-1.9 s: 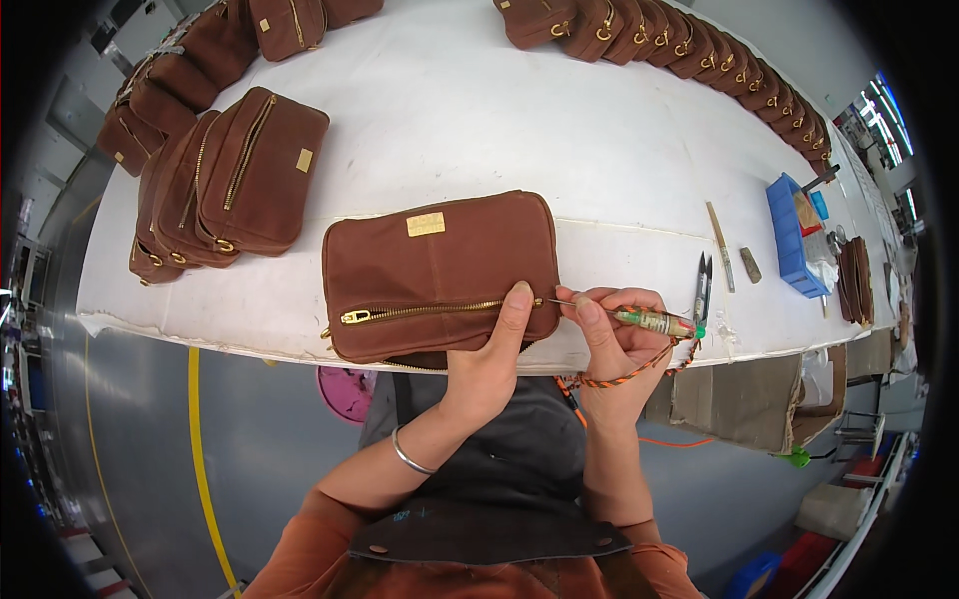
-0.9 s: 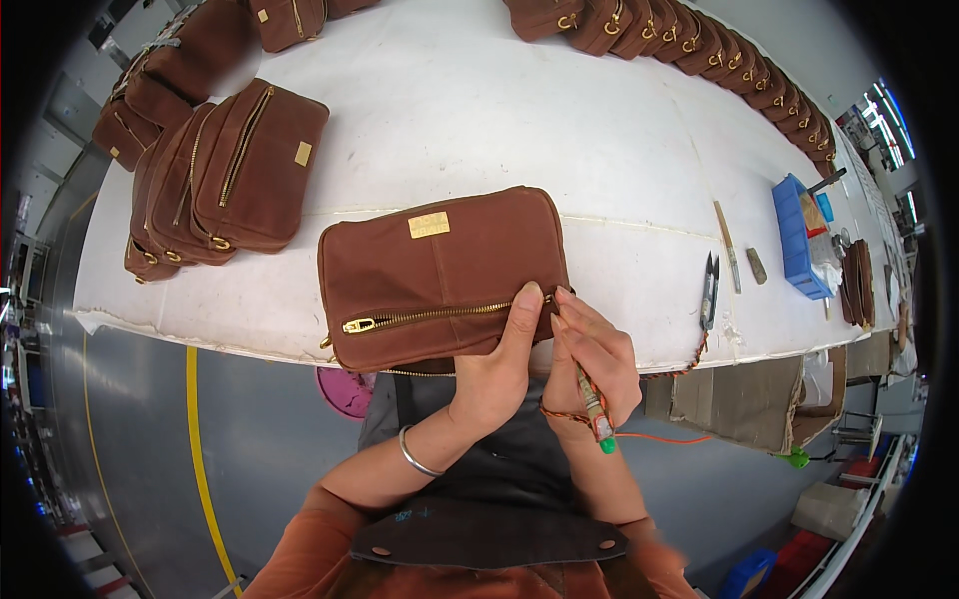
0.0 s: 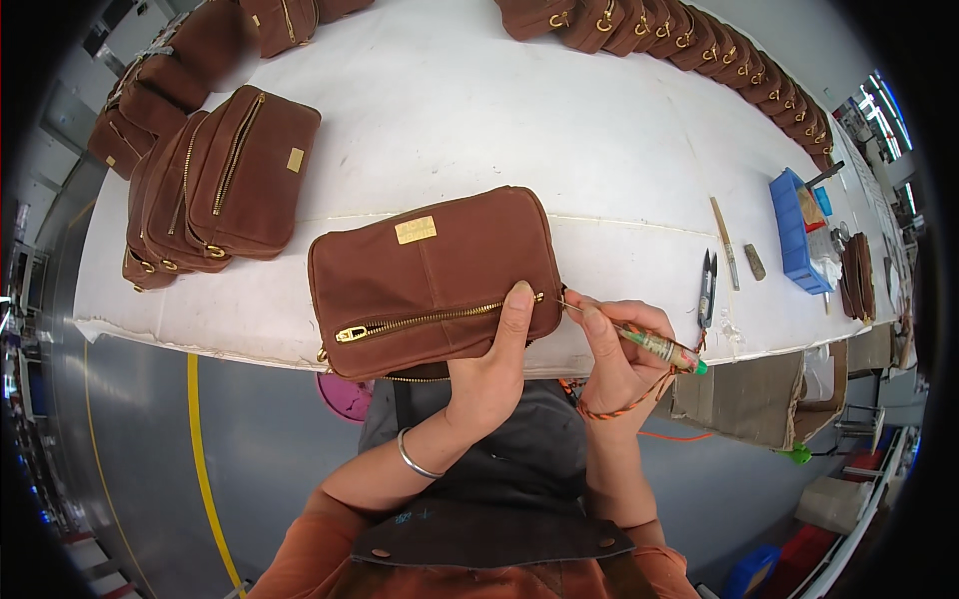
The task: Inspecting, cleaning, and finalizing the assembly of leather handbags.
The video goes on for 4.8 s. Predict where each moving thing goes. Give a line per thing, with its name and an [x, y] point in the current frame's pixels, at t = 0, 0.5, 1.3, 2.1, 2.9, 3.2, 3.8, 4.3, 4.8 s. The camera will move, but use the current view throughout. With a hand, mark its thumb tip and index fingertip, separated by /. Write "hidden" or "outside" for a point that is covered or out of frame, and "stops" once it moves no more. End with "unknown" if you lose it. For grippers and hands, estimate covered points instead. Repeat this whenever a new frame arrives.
green-handled awl on braided cord: [652, 343] [642, 336] [671, 354] [598, 371] [644, 338] [642, 346] [607, 387] [566, 401] [603, 395]
left hand: [519, 291]/[534, 274] [522, 299]/[524, 269] [524, 294]/[527, 272] [539, 308]/[531, 280] [522, 295]/[536, 286] [523, 300]/[534, 287] [528, 300]/[536, 287] [537, 309]/[545, 296] [524, 300]/[530, 283]
right hand: [592, 313]/[608, 308] [576, 307]/[589, 299] [627, 337]/[621, 328] [533, 373]/[546, 370] [596, 302]/[586, 301] [587, 311]/[586, 307] [558, 323]/[571, 314] [544, 323]/[558, 310] [556, 331]/[573, 318]

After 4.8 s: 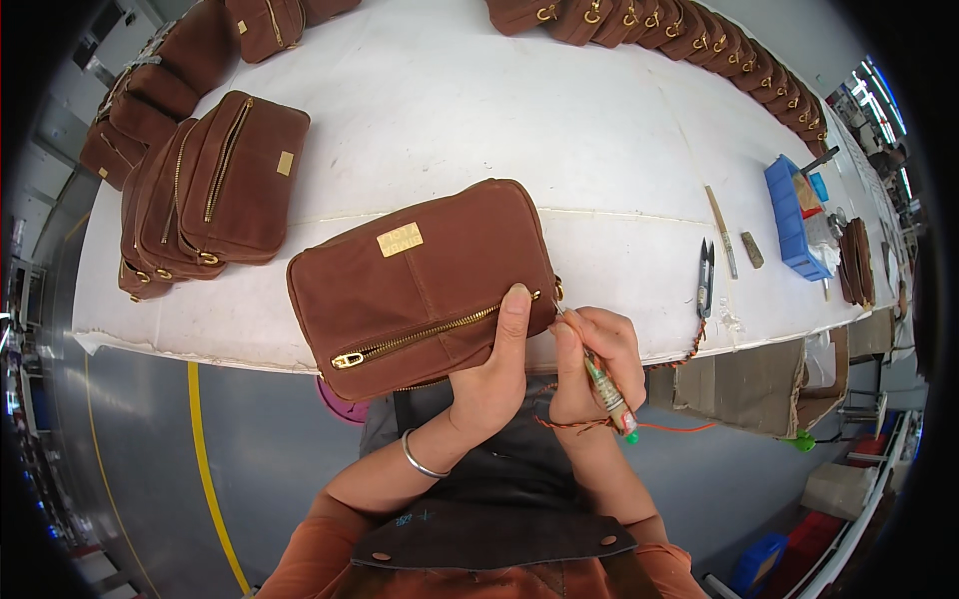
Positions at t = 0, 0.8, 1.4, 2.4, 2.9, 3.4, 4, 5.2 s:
brown leather zip bag: [421, 288] [455, 260] [333, 169] [293, 147] [291, 156] stops
brown leather zip bag: [521, 13] [521, 13] [521, 13] [500, 12] [472, 29] [548, 120] [507, 242] [601, 211]
green-handled awl on braided cord: [604, 389] [661, 204] stops
left hand: [520, 296]/[525, 278] [534, 298]/[532, 275] [330, 143]/[287, 176] [239, 167]/[213, 133] [216, 183]/[190, 144] [320, 171]/[297, 107] [514, 279]/[480, 125] [407, 206]/[416, 89]
right hand: [553, 325]/[570, 312] [672, 245]/[684, 226] [543, 245]/[538, 211] [524, 14]/[551, 12] [500, 34]/[521, 26] [628, 93]/[588, 75] [570, 255]/[571, 273] [504, 347]/[579, 250]

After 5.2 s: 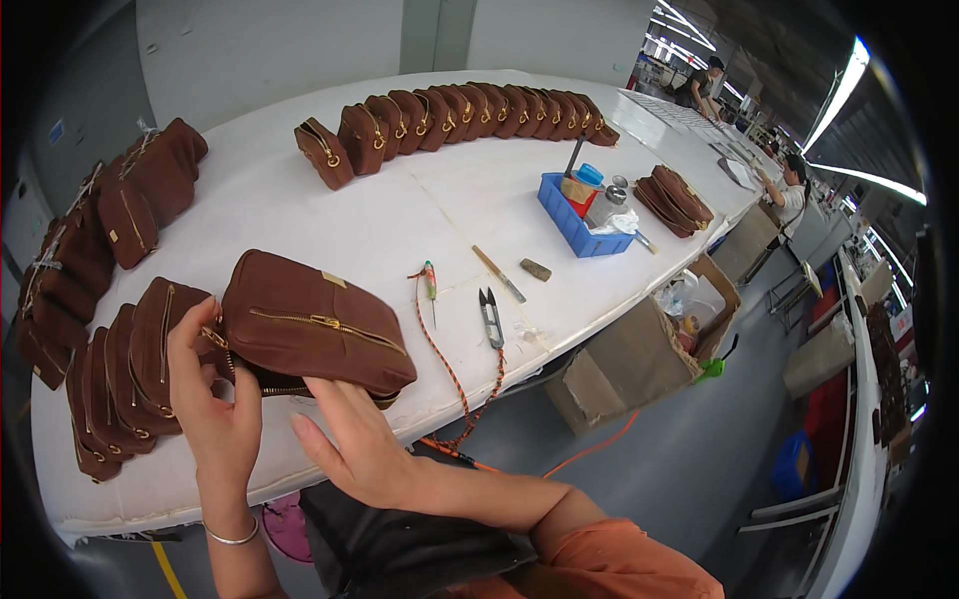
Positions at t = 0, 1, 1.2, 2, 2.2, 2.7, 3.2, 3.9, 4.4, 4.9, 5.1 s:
brown leather zip bag: [318, 326] [311, 358] [307, 361] [312, 356] [313, 355] [266, 322] [278, 354] stops
left hand: [232, 363]/[211, 305] [306, 396]/[289, 335] [307, 396]/[290, 336] [301, 399]/[276, 343] [305, 397]/[278, 339] [283, 387]/[292, 361] [311, 403]/[314, 391] [269, 359]/[268, 360] [329, 408]/[328, 413] [344, 374]/[330, 363] [337, 366]/[325, 367]
right hand: [300, 420]/[305, 353] [314, 366]/[306, 349] [311, 376]/[301, 362] [313, 384]/[307, 377] [318, 380]/[313, 373] [375, 333]/[370, 326] [369, 368]/[366, 360] [351, 405]/[344, 402] [382, 358]/[378, 358] [379, 377]/[375, 377] [379, 379]/[374, 377]

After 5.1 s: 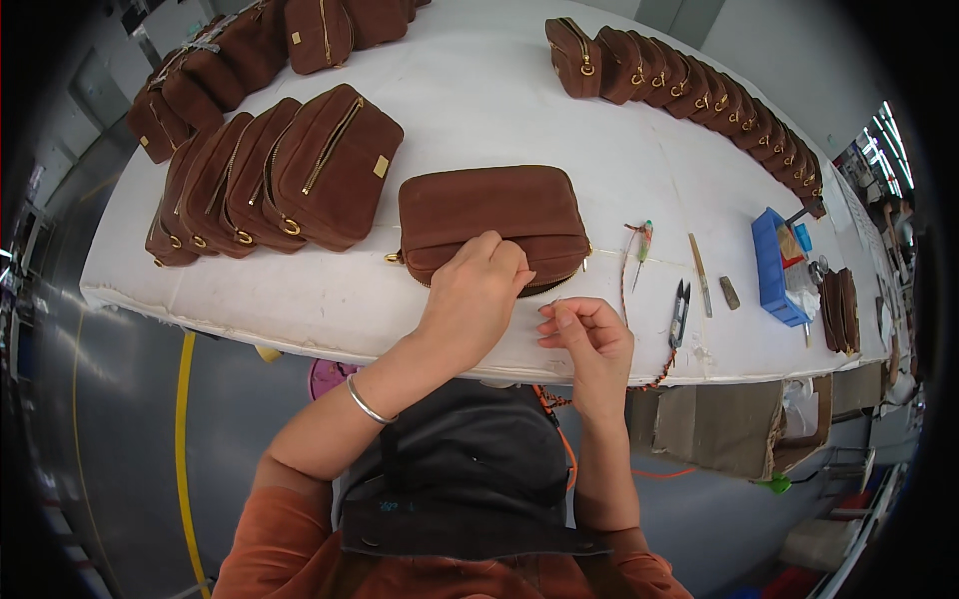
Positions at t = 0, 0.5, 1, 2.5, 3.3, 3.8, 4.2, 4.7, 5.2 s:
brown leather zip bag: [493, 226] [493, 226] [493, 226] [479, 221] [581, 212] [504, 289] [488, 307] [500, 302] [500, 303]
left hand: [526, 272]/[514, 267] [482, 276]/[476, 272] [496, 292]/[489, 285] [338, 398]/[337, 393] [325, 365]/[322, 375] [343, 354]/[345, 355] [393, 344]/[394, 346] [384, 335]/[402, 329] [359, 359]/[370, 340]
right hand: [562, 311]/[555, 305] [556, 309]/[546, 306] [540, 317]/[534, 309] [558, 275]/[578, 257] [668, 210]/[690, 191] [476, 319]/[474, 294] [442, 353]/[429, 334] [575, 320]/[580, 287] [560, 324]/[569, 292]

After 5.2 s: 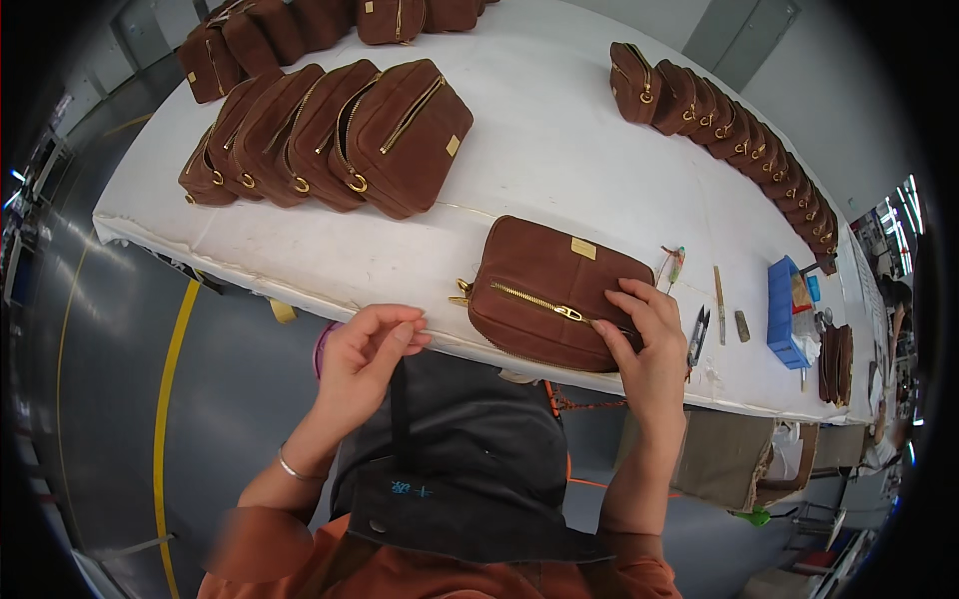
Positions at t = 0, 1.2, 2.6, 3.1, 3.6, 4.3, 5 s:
left hand: [404, 329]/[417, 312] [316, 319]/[311, 315] [355, 315]/[346, 293] [370, 279]/[362, 276] [252, 270]/[268, 294] [301, 304]/[320, 318] [328, 307]/[277, 279]
right hand: [603, 326]/[616, 297] [607, 326]/[608, 316] [600, 312]/[593, 301] [597, 312]/[591, 300] [594, 304]/[588, 293] [593, 304]/[589, 292] [584, 308]/[586, 290]

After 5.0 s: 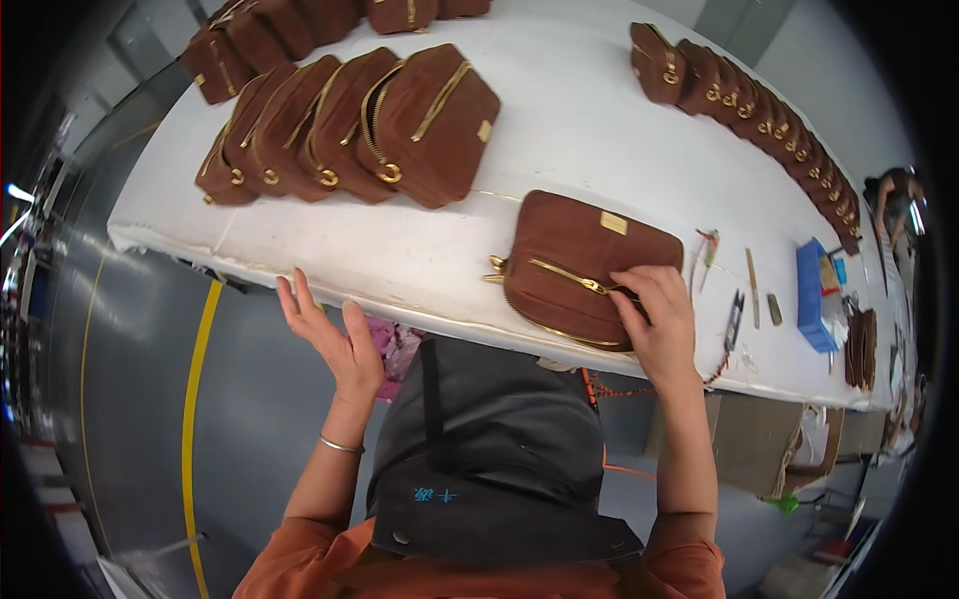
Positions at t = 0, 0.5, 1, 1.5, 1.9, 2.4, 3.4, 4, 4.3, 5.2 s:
brown leather zip bag: [592, 271] [589, 273] [590, 273] [592, 275] [596, 273] [580, 303] [574, 294] [569, 293] [566, 308] [556, 303]
left hand: [364, 302]/[309, 275] [354, 353]/[334, 335] [494, 240]/[496, 233] [433, 212]/[444, 221] [349, 325]/[346, 310] [558, 309]/[571, 274] [526, 262]/[516, 270] [496, 228]/[482, 247] [483, 218]/[471, 242] [493, 233]/[500, 189]
right hand: [626, 294]/[628, 277] [614, 288]/[620, 283] [614, 292]/[619, 286] [619, 295]/[627, 286] [636, 299]/[633, 288] [596, 321]/[601, 304] [561, 314]/[566, 290] [549, 324]/[546, 251] [552, 333]/[551, 264] [528, 311]/[520, 247]

